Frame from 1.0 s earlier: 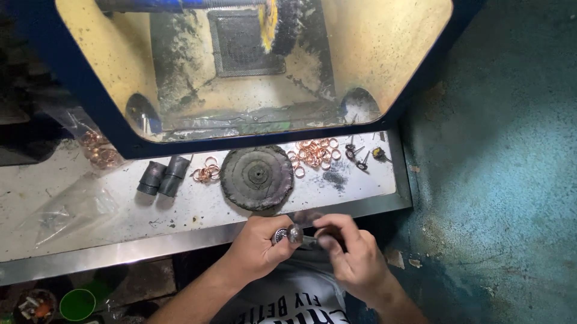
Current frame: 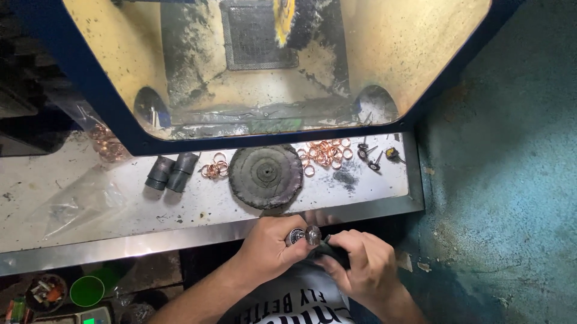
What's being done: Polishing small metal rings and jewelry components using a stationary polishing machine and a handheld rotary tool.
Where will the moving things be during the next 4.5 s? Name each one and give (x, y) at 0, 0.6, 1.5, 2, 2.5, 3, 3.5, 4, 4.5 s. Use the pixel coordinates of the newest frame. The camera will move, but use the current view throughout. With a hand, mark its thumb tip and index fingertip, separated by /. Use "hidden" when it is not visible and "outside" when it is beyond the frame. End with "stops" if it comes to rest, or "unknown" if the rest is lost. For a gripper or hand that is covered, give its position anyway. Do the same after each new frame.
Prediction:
metal rotary tool handpiece: (304, 237) (297, 237) (331, 215) (322, 239) (321, 235) (355, 216) (369, 198) (320, 247) (363, 220)
black-handled chuck key: (334, 253) (335, 230) (383, 177) stops
long black rubber finger guard: (182, 172) (182, 172) (182, 172) (246, 237) (287, 252) (162, 204) (182, 202) (239, 216) (238, 215)
short black rubber finger guard: (160, 173) (160, 173) (160, 173) (160, 173) (160, 173) (160, 173) (216, 214) (279, 260) (241, 251)
left hand: (311, 240)/(307, 239) (307, 241)/(300, 243) (223, 215)/(210, 188) (240, 249)/(229, 218) (285, 300)/(289, 250) (172, 224)/(168, 179) (188, 220)/(200, 190) (278, 256)/(279, 221) (256, 238)/(262, 212)
right hand: (319, 261)/(334, 242) (335, 234)/(336, 220) (319, 232)/(317, 220) (295, 260)/(305, 222) (301, 258)/(302, 231) (336, 229)/(334, 211) (347, 209)/(349, 194) (289, 264)/(299, 250) (336, 226)/(338, 214)

